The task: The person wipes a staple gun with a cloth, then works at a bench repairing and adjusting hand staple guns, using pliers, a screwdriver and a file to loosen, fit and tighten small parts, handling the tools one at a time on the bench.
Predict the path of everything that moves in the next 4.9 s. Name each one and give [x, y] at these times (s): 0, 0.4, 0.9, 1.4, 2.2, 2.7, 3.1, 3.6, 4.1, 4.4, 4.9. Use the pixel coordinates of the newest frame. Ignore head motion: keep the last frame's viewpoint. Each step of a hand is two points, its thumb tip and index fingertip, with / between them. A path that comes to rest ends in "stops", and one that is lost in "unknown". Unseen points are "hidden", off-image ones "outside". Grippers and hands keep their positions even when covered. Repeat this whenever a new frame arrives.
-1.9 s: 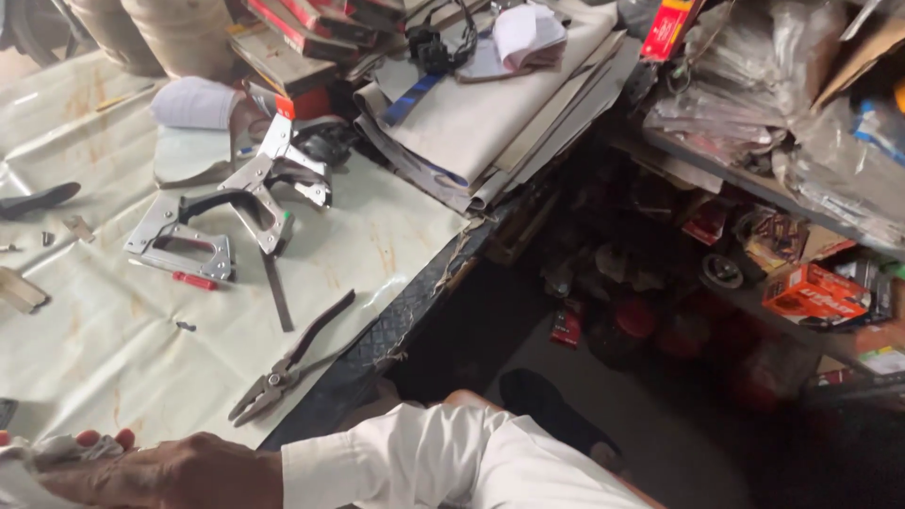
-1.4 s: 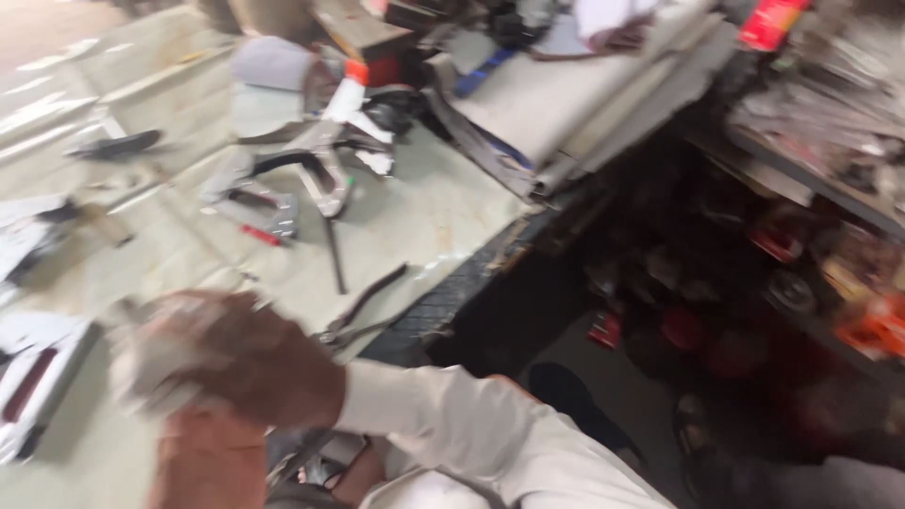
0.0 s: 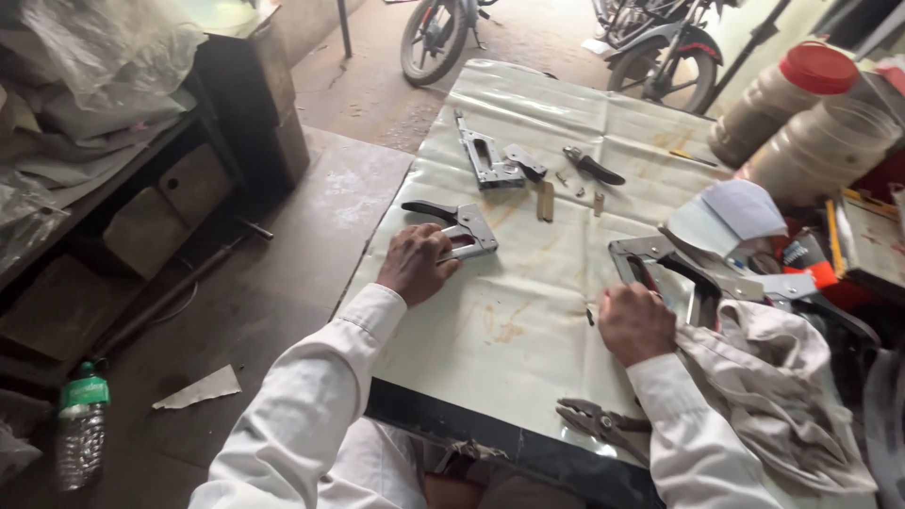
small red-handled screwdriver: hidden [604, 284] [599, 285] [599, 285] [603, 289] [612, 281] [608, 287] [627, 285] [599, 284] [593, 269] [552, 242]
chrome staple gun with black lever: [464, 233] [472, 235] [476, 243] [459, 202] [447, 204] [493, 255] [496, 271] [516, 281] [498, 280] [500, 287] [496, 293]
left hand: [457, 265]/[446, 249] [464, 266]/[454, 253] [477, 276]/[462, 231] [444, 216]/[450, 203] [404, 196]/[431, 209] [477, 286]/[472, 269] [479, 280]/[468, 260] [487, 313]/[479, 282] [477, 313]/[475, 296] [482, 311]/[470, 303] [453, 252]/[453, 245]
right hand: [604, 298]/[611, 300] [603, 292]/[608, 282] [602, 287]/[601, 276] [590, 287]/[599, 280] [590, 286]/[602, 275] [600, 279]/[609, 269] [596, 285]/[603, 277] [593, 286]/[603, 280] [585, 295]/[607, 257] [583, 275]/[607, 240] [547, 245]/[563, 212]

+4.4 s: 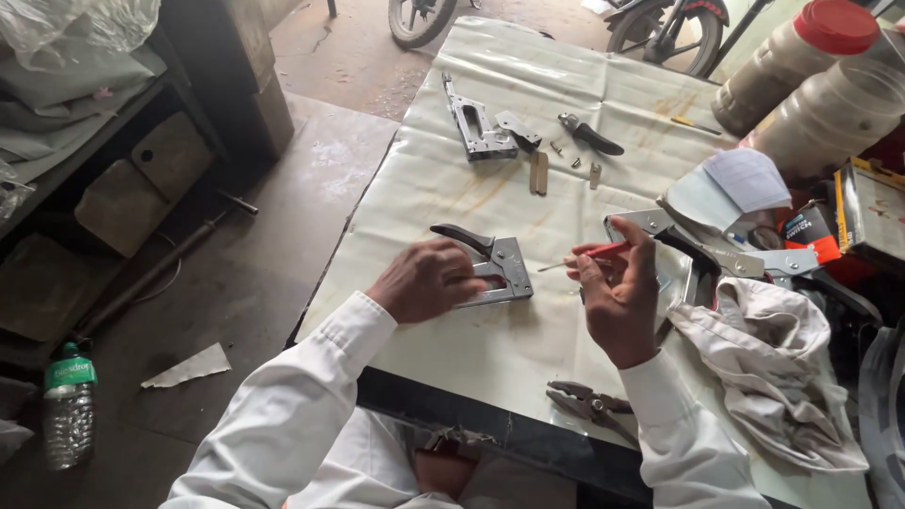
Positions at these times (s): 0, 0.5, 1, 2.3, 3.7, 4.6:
small red-handled screwdriver: [594, 254] [553, 226] [546, 225] [530, 225] [529, 237] [523, 245]
chrome staple gun with black lever: [495, 271] [491, 278] [486, 276] stops
left hand: [476, 296]/[463, 287] [446, 233]/[446, 225] [455, 238]/[455, 230] [495, 260]/[500, 253] [493, 256]/[499, 251] [487, 254]/[493, 251]
right hand: [583, 259]/[610, 223] [546, 227]/[564, 192] [538, 230]/[555, 195] [513, 227]/[527, 207] [507, 230]/[532, 231] [527, 248]/[533, 245]

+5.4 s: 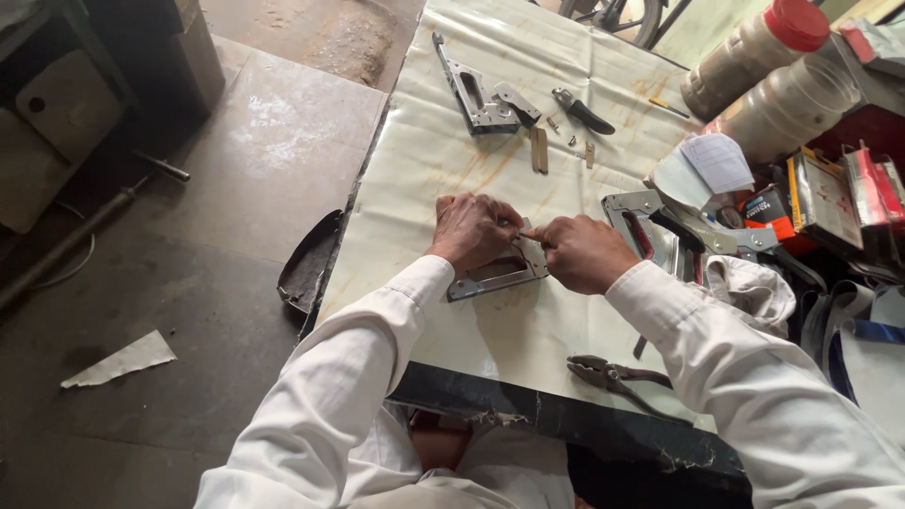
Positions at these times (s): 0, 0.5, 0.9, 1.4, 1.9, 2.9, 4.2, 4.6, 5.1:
small red-handled screwdriver: [534, 238] [545, 233] [536, 233] [530, 233] [531, 234] [533, 237] hidden [535, 230] [584, 228]
right hand: [535, 247]/[524, 239] [550, 241]/[536, 242] [547, 240]/[543, 248] [527, 242]/[537, 244] [537, 250]/[539, 248] [538, 247]/[536, 256] [532, 227]/[543, 244] [536, 229]/[550, 255] [584, 231]/[580, 258]

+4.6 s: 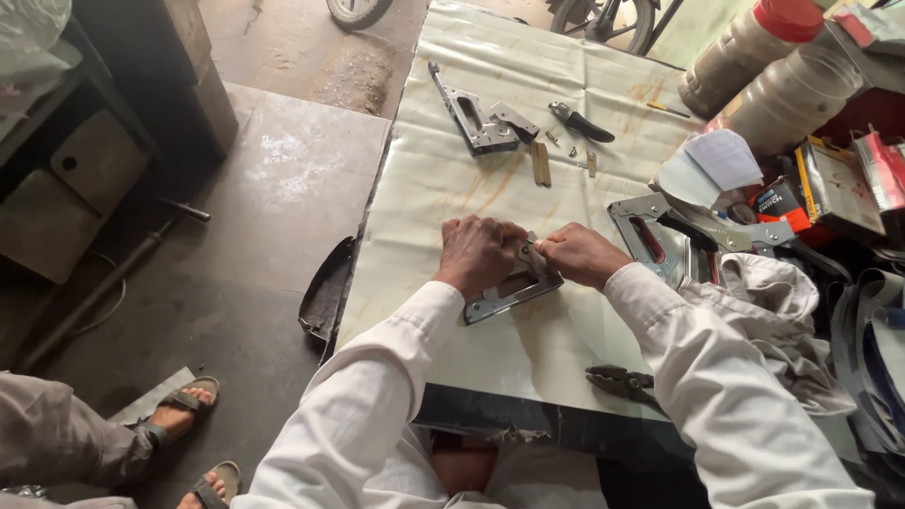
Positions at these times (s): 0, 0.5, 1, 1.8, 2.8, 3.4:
small red-handled screwdriver: [537, 243] [586, 238] [611, 248] [604, 249] [599, 247] [591, 253]
chrome staple gun with black lever: [519, 283] [507, 279] [513, 275] [529, 270] [508, 267] [504, 272]
left hand: [517, 240]/[524, 238] [526, 226]/[520, 227] [541, 206]/[541, 207] [551, 270]/[550, 269] [532, 249]/[522, 235] [525, 218]/[510, 222]
right hand: [538, 243]/[554, 267] [586, 241]/[584, 268] [606, 249]/[602, 253] [606, 258]/[598, 249] [603, 252]/[597, 238] [594, 256]/[588, 240]

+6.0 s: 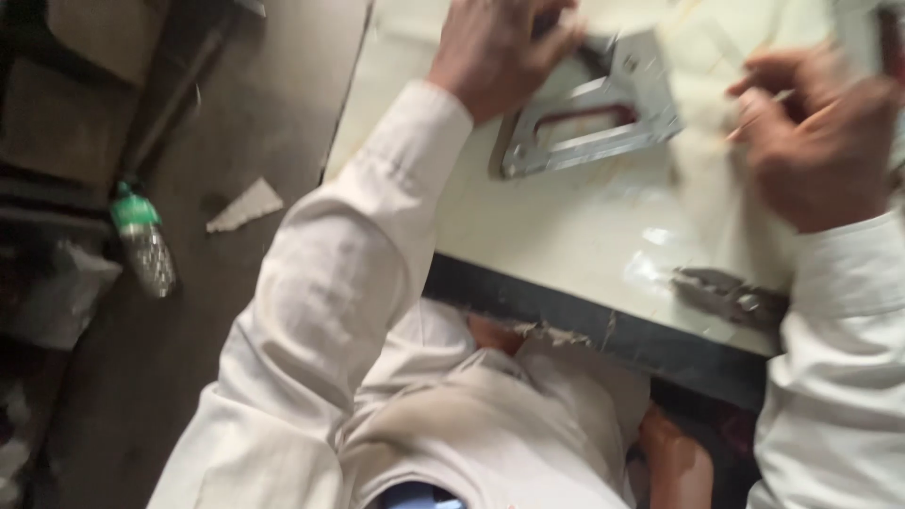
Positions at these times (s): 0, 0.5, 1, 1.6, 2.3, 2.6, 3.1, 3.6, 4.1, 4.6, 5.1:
small red-handled screwdriver: [756, 106] [691, 131] [691, 148] [651, 209] stops
chrome staple gun with black lever: hidden [589, 127] [612, 110] [611, 110] [585, 101] [589, 104] [567, 120] [568, 117] [571, 114] [569, 110] [566, 108]
thin dark flat metal file blade: [887, 205] [887, 205] [887, 205] [887, 205] [852, 257] outside outside [819, 159] [795, 192] [727, 170] [600, 108]
right hand: [766, 79]/[762, 53] [692, 142]/[684, 120] [696, 157]/[690, 133] outside [836, 240]/[822, 215] [891, 197]/outside outside [733, 100]/[742, 64] [679, 117]/[677, 105] [624, 114]/[629, 137] [617, 116]/[620, 139]

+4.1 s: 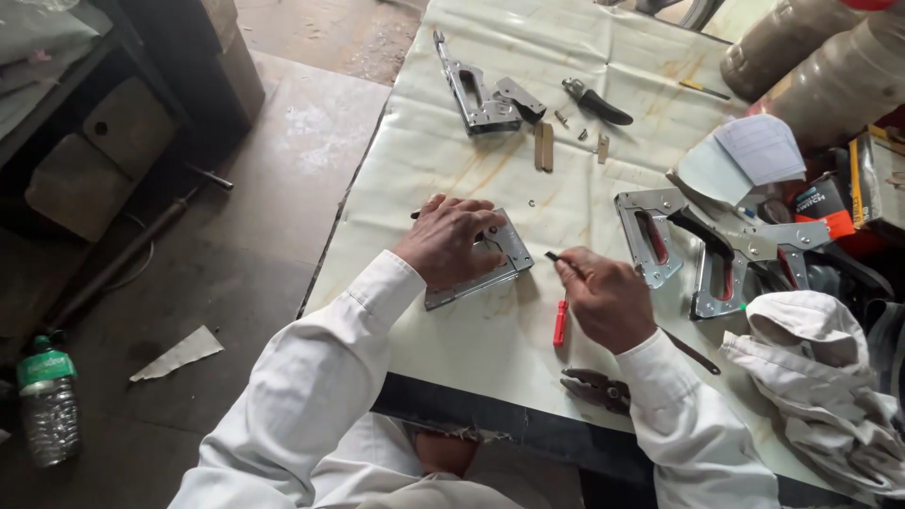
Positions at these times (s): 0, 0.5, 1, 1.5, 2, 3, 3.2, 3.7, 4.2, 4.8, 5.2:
chrome staple gun with black lever: [491, 257] [489, 255] [487, 253] [488, 254] [489, 256] [489, 251] [491, 251] [489, 252] [475, 275] [467, 282] [471, 282]
thin dark flat metal file blade: [632, 314] [594, 301] [511, 259] [509, 257] [513, 259] [600, 295] [584, 318] [581, 302] [576, 299] [598, 267] [606, 256]
left hand: [499, 264]/[501, 221] [502, 260]/[497, 207] [503, 259]/[491, 201] [506, 256]/[492, 203] [502, 257]/[494, 206] [496, 260]/[490, 208] [497, 260]/[490, 207] [494, 257]/[497, 202] [509, 261]/[516, 252] [507, 262]/[499, 256] [508, 264]/[505, 256]
right hand: [563, 261]/[562, 253] [527, 258]/[534, 274] [524, 259]/[528, 275] [521, 261]/[530, 276] [525, 262]/[534, 270] [515, 265]/[526, 270] [518, 267]/[523, 267] [520, 265]/[525, 261] stops

